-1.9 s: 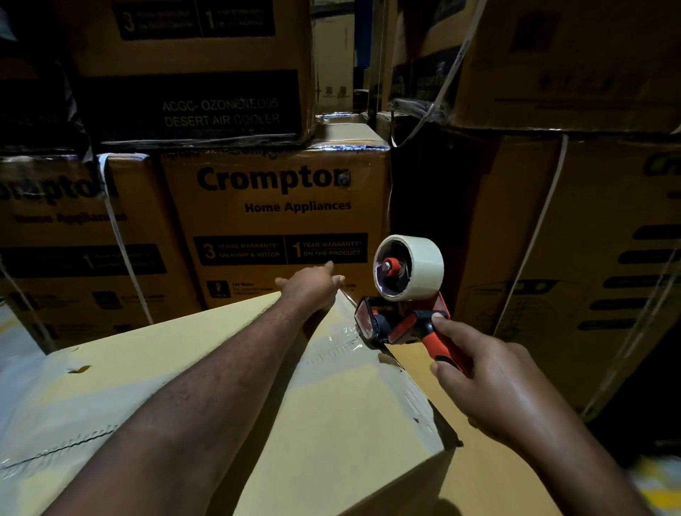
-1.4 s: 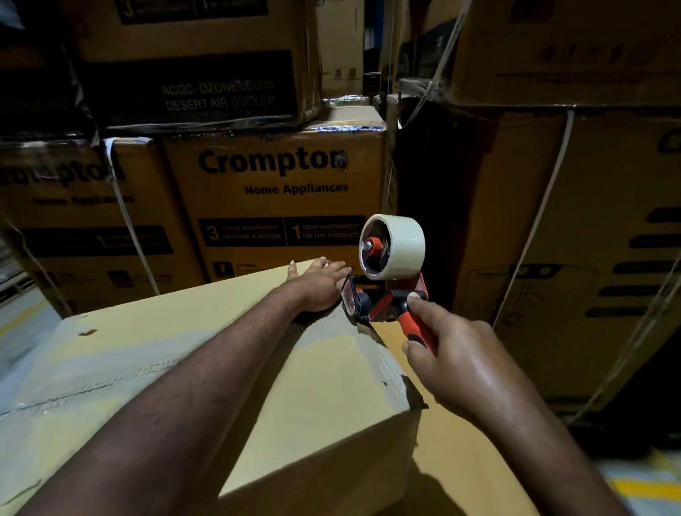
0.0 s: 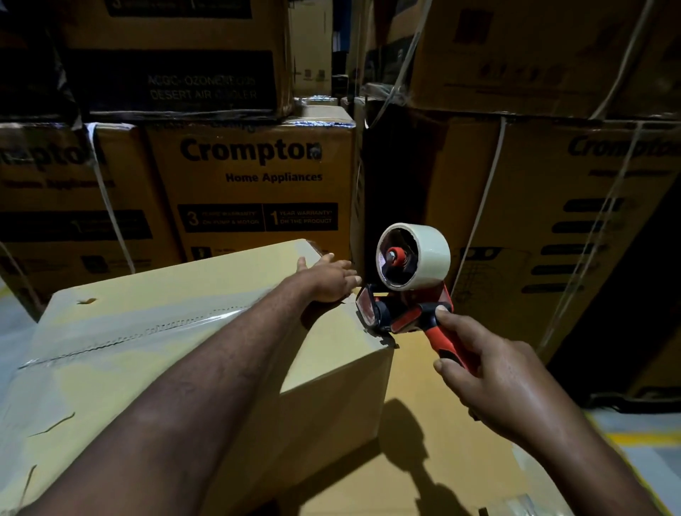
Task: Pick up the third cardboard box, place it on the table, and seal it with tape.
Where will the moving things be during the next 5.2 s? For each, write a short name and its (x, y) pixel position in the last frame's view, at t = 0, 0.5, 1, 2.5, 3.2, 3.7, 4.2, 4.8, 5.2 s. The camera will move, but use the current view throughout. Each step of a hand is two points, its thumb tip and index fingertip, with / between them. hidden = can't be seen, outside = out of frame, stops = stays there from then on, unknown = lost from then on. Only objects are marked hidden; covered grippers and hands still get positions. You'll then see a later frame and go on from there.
red tape dispenser with tape roll: (413, 298) (432, 317) (440, 338) (440, 367) (425, 391) (443, 403) (385, 361) (376, 374) (377, 365)
pale yellow cardboard box with white label: (197, 372) (196, 380) (196, 372) (209, 382) (202, 380) (184, 371) (169, 366) stops
left hand: (357, 278)/(357, 275) (368, 301)/(377, 283) (382, 297)/(370, 291) (399, 340)/(394, 313) (387, 353)/(389, 310) (383, 345)/(368, 289) (335, 377)/(339, 315) (344, 373)/(318, 311) (318, 380)/(317, 315)
right hand: (433, 357)/(436, 297) (458, 381)/(461, 316) (462, 419)/(471, 347) (453, 465)/(467, 396) (443, 470)/(452, 413) (472, 440)/(466, 404) (390, 384)/(397, 366) (382, 368)/(382, 362) (307, 380)/(327, 328)

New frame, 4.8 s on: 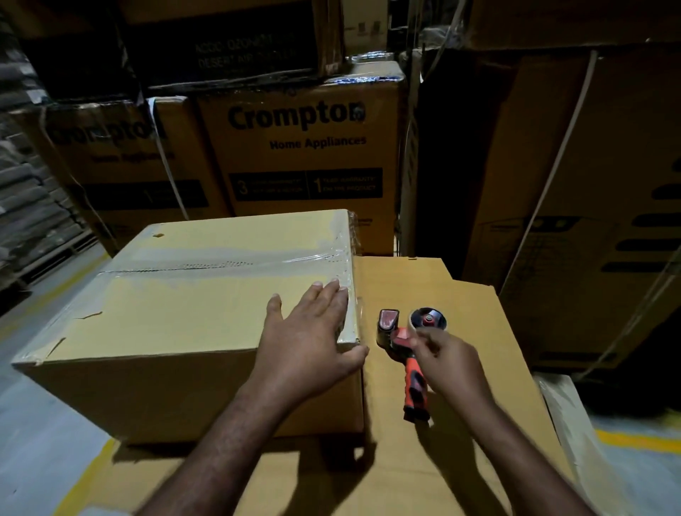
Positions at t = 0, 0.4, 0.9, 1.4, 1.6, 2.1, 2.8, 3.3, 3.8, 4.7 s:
pale yellow cardboard box with white label: (208, 319) (202, 322) (199, 314) (214, 307) (218, 306) (217, 293) (230, 296) (241, 304) (235, 304) (234, 304)
left hand: (368, 341)/(346, 277) (342, 345)/(345, 282) (363, 295)/(344, 272) (354, 286)/(339, 227) (362, 269)/(331, 237) (355, 240)/(339, 204) (358, 222)/(356, 223) (373, 212)/(352, 229) (373, 214)/(353, 222) (364, 208)/(350, 215)
right hand: (414, 340)/(416, 334) (325, 344)/(349, 295) (352, 342)/(358, 302) (331, 333)/(361, 283) (315, 323)/(363, 267) (308, 317)/(329, 302) (316, 321)/(344, 278) (342, 247)/(341, 247) (350, 292)/(336, 288) (347, 340)/(357, 330)

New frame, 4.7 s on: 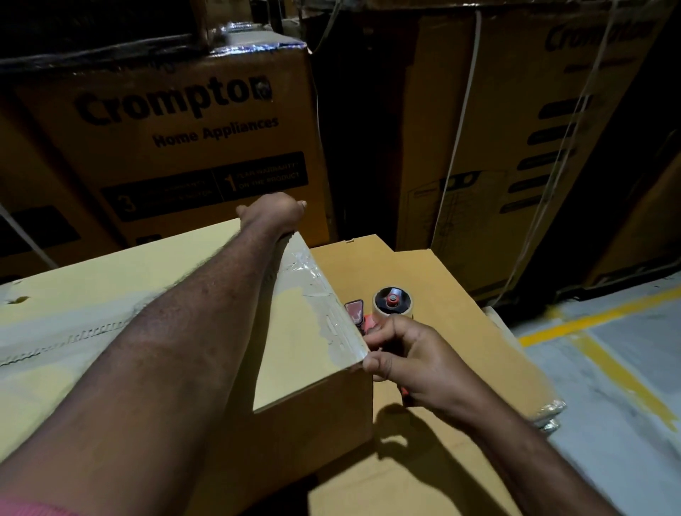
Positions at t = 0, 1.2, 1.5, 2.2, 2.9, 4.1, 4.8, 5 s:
pale yellow cardboard box with white label: (181, 362) (162, 379) (185, 380) (173, 341) (377, 212) outside (553, 354) (529, 357)
left hand: (303, 200)/(285, 210) (376, 375)/(354, 342) (315, 445)/(193, 455) outside (246, 253)/(296, 232) outside (598, 372)/(583, 355) (568, 386)/(555, 365)
right hand: (360, 362)/(362, 345) (280, 227)/(278, 213) (284, 242)/(284, 237) (293, 208)/(285, 219) outside/(678, 131) outside outside (678, 350)/(664, 337)

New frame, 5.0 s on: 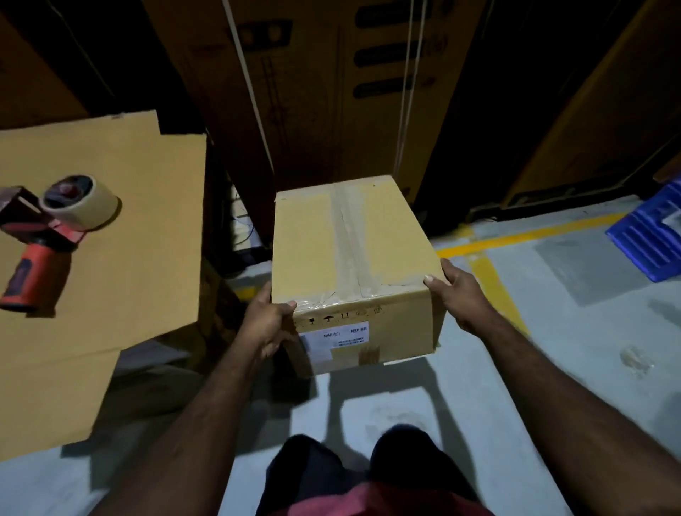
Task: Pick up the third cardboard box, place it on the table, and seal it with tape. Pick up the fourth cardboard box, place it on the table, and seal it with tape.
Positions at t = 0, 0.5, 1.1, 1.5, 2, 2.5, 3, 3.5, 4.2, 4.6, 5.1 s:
pale yellow cardboard box with white label: (356, 275) (345, 262) (352, 255) (347, 265) stops
left hand: (293, 307)/(292, 284) (303, 329)/(293, 310) (333, 299)/(320, 285) (279, 329)/(261, 316) outside outside outside outside outside unknown
right hand: (430, 278)/(434, 262) (412, 301)/(425, 278) (381, 274)/(382, 263) (288, 303)/(289, 285) outside outside outside outside outside unknown

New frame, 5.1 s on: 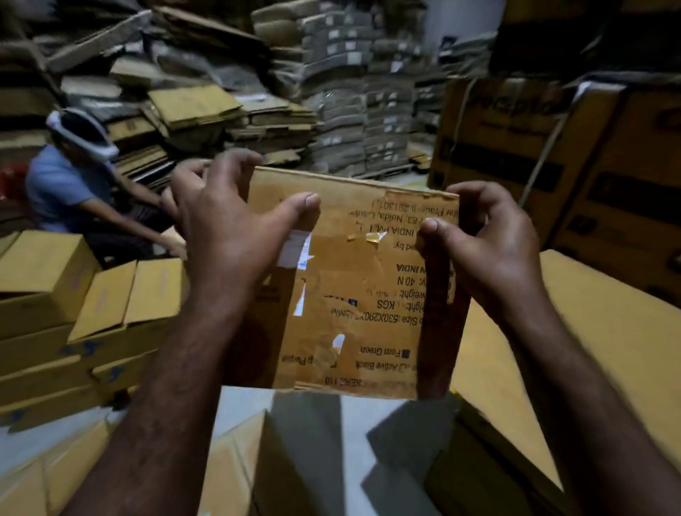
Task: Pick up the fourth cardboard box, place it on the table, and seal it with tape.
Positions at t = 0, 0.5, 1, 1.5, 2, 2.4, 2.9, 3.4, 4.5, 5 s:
long orange-brown cardboard box with printed text: (346, 287) (565, 274) (631, 358) (627, 351) (625, 347) (615, 362) (588, 369) (596, 383) (655, 387) (655, 387)
left hand: (313, 195)/(261, 154) (583, 193)/(519, 155) (583, 293)/(574, 304) outside/(653, 342) outside outside outside outside outside outside
right hand: (426, 216)/(450, 183) outside outside outside outside outside outside outside outside outside

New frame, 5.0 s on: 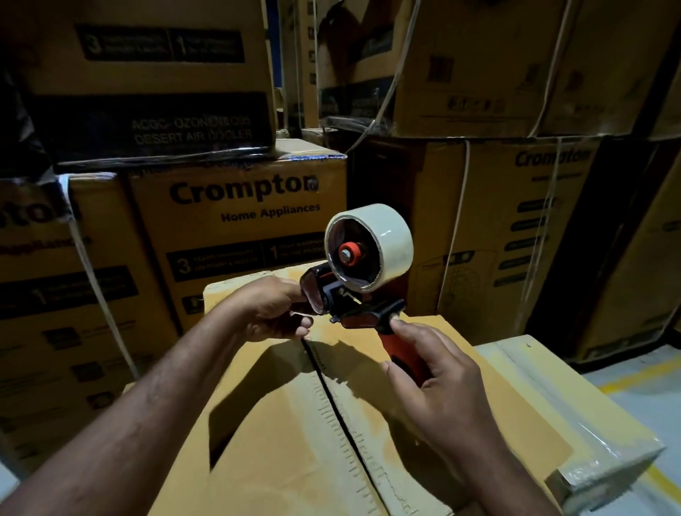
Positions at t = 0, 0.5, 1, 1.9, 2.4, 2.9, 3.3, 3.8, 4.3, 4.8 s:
red tape dispenser with tape roll: (364, 287) (309, 281) (287, 260) (274, 267) (268, 265) (268, 264) (266, 267) (278, 284) (288, 295) (301, 319)
left hand: (313, 299)/(320, 308) (276, 292)/(282, 297) (263, 269)/(268, 270) (257, 277)/(263, 275) (267, 270)/(268, 277) (275, 269)/(270, 269) (268, 272)/(269, 278) (273, 268)/(272, 275) (301, 303)/(305, 285) (299, 300)/(300, 283)
right hand: (384, 367)/(390, 315) (339, 346)/(336, 294) (301, 311)/(308, 271) (288, 311)/(293, 275) (283, 306)/(287, 271) (280, 306)/(286, 271) (283, 306)/(282, 271) (294, 330)/(296, 284) (305, 344)/(307, 295) (319, 379)/(320, 319)

